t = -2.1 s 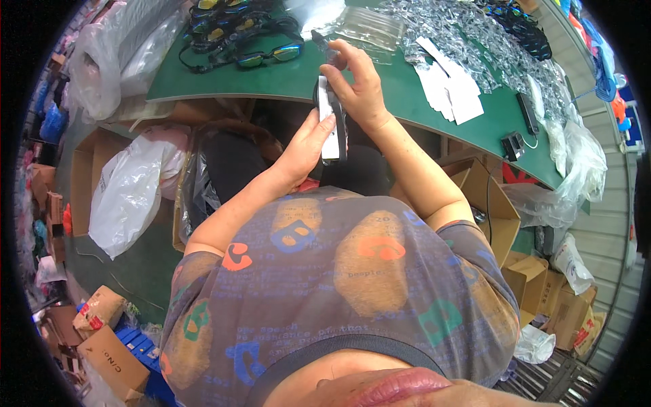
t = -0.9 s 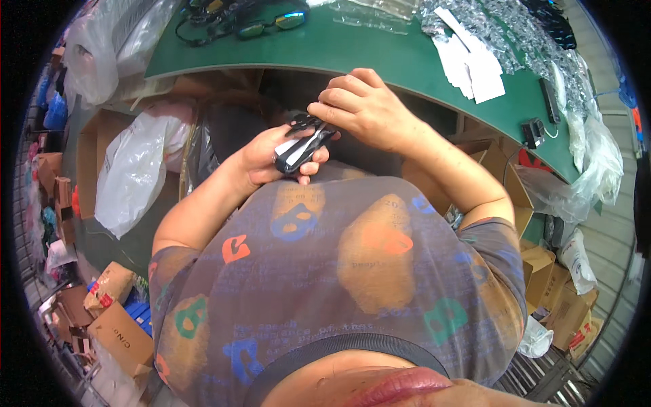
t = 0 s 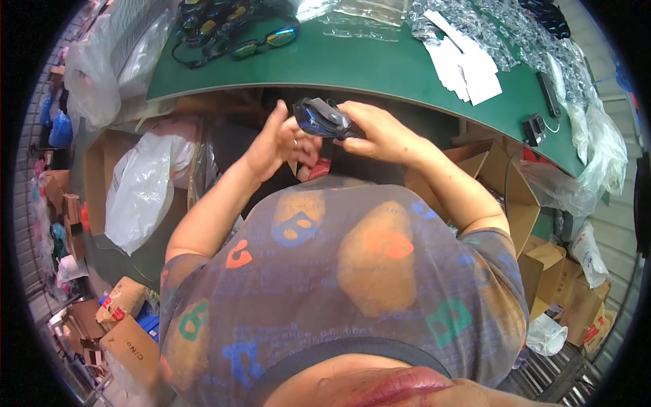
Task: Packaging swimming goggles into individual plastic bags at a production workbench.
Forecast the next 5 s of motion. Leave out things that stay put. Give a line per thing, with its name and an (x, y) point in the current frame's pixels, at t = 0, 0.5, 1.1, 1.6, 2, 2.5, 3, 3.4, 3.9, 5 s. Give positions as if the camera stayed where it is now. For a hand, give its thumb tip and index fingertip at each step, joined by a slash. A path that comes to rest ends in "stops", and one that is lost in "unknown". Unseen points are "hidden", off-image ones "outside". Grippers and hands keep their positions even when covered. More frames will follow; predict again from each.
mirrored swimming goggles with white card: (323, 119) (359, 109) (383, 110) (371, 119) (365, 117) (365, 121) (361, 122) (386, 118) (365, 126) (347, 124)
clear plastic zip bag: hidden hidden hidden outside (310, 50) (308, 46) (313, 45) (321, 113) (338, 143) (325, 142)
clear plastic zip bag: hidden hidden hidden hidden (312, 50) (308, 49) (306, 62) stops
left hand: (279, 104)/(320, 129) (366, 122)/(366, 108) (273, 36)/(267, 26) (324, 29)/(320, 18) (292, 87)/(291, 79) (300, 73)/(298, 57) (307, 58)/(307, 50) (308, 117)/(314, 111) (323, 137)/(325, 137) (312, 134)/(314, 129)
right hand: (345, 147)/(336, 117) (355, 141)/(355, 121) (372, 135)/(376, 124) (362, 147)/(366, 131) (358, 145)/(363, 128) (357, 151)/(362, 132) (354, 151)/(361, 131) (375, 144)/(378, 129) (359, 151)/(358, 135) (343, 150)/(340, 136)

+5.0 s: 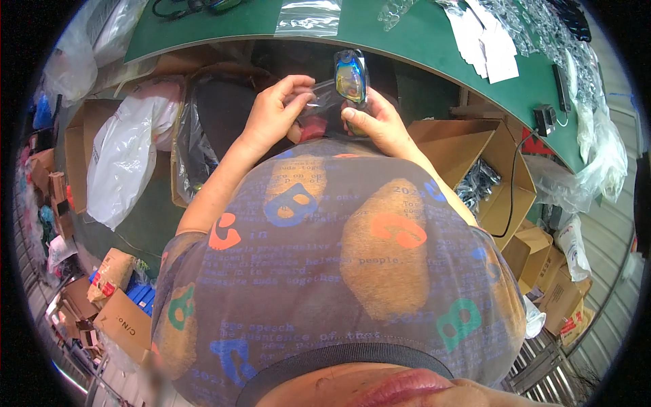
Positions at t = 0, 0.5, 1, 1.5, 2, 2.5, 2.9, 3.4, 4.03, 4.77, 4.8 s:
mirrored swimming goggles with white card: (351, 85) (354, 85) (340, 74) (350, 82) (354, 82) (346, 112) (344, 113) (350, 107) (344, 91) (342, 119) (342, 119)
clear plastic zip bag: (323, 104) (320, 106) (330, 102) (327, 102) (326, 92) (336, 103) (302, 81) (312, 68) (327, 70) (337, 103) (337, 102)
left hand: (309, 94)/(311, 89) (311, 101)/(307, 99) (326, 107)/(329, 102) (309, 89)/(315, 88) (310, 87)/(309, 86) (325, 87)/(328, 79) (335, 104)/(335, 98) (325, 108)/(324, 104) (333, 116)/(334, 111) (329, 93)/(339, 99) (329, 92)/(339, 100)
right hand: (345, 115)/(341, 98) (344, 110)/(341, 94) (340, 108)/(339, 84) (346, 107)/(356, 80) (345, 110)/(353, 82) (352, 139)/(359, 106) (349, 132)/(360, 116) (358, 91)/(334, 104) (346, 104)/(348, 90) (349, 140)/(350, 108) (349, 140)/(353, 105)

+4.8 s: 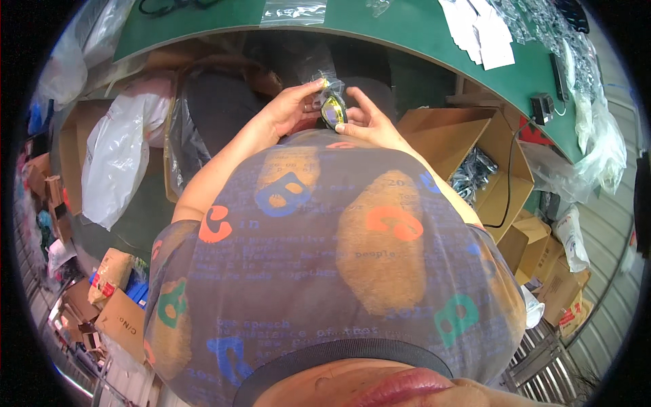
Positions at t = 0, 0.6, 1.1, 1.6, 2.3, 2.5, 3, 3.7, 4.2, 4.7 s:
mirrored swimming goggles with white card: (333, 108) (332, 99) (333, 99) (333, 89) (325, 83) (336, 109) (338, 109) (341, 114) (353, 117) (366, 121)
clear plastic zip bag: (327, 92) (330, 84) (332, 83) (330, 82) (327, 84) (338, 110) (338, 110) (342, 116) (356, 116) (369, 113)
left hand: (318, 81)/(330, 89) (312, 91)/(312, 83) (319, 95)/(320, 91) (327, 106)/(326, 101) (319, 109)/(311, 106) (330, 112)/(315, 106) (333, 125)/(332, 102) (343, 99)/(343, 91) (351, 117)/(355, 112) (367, 108)/(367, 104)
right hand: (339, 129)/(344, 94) (338, 113)/(342, 86) (334, 114)/(339, 87) (336, 94)/(340, 94) (342, 103)/(339, 94) (356, 68)/(352, 59) (358, 83)/(337, 101) (358, 87)/(338, 103) (367, 86)/(343, 100) (391, 100)/(382, 96)

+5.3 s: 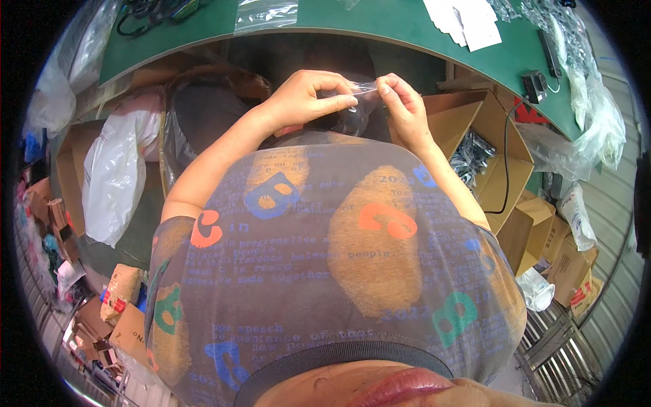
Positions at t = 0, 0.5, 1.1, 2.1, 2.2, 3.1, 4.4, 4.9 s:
left hand: (348, 106)/(347, 101) (351, 104)/(351, 98) (353, 103)/(351, 67) (356, 99)/(354, 96) (355, 98)/(353, 96) (354, 98)/(354, 95) (359, 110)/(358, 79) (350, 98)/(355, 87)
right hand: (381, 88)/(372, 90) (378, 93)/(373, 93) (371, 92)/(370, 93) (379, 102)/(377, 100) (378, 102)/(377, 101) (368, 96)/(367, 97) (364, 96)/(364, 92) (367, 88)/(363, 91)

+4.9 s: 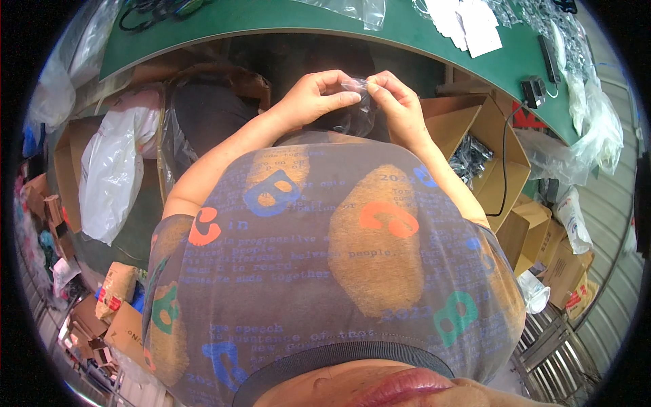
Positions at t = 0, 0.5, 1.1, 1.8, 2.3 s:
left hand: (352, 99)/(357, 89) (358, 109)/(363, 91) (360, 110)/(362, 94) stops
right hand: (369, 90)/(365, 93) (372, 89)/(365, 90) (366, 94)/(364, 90) (359, 96)/(361, 93) (356, 91)/(356, 82)

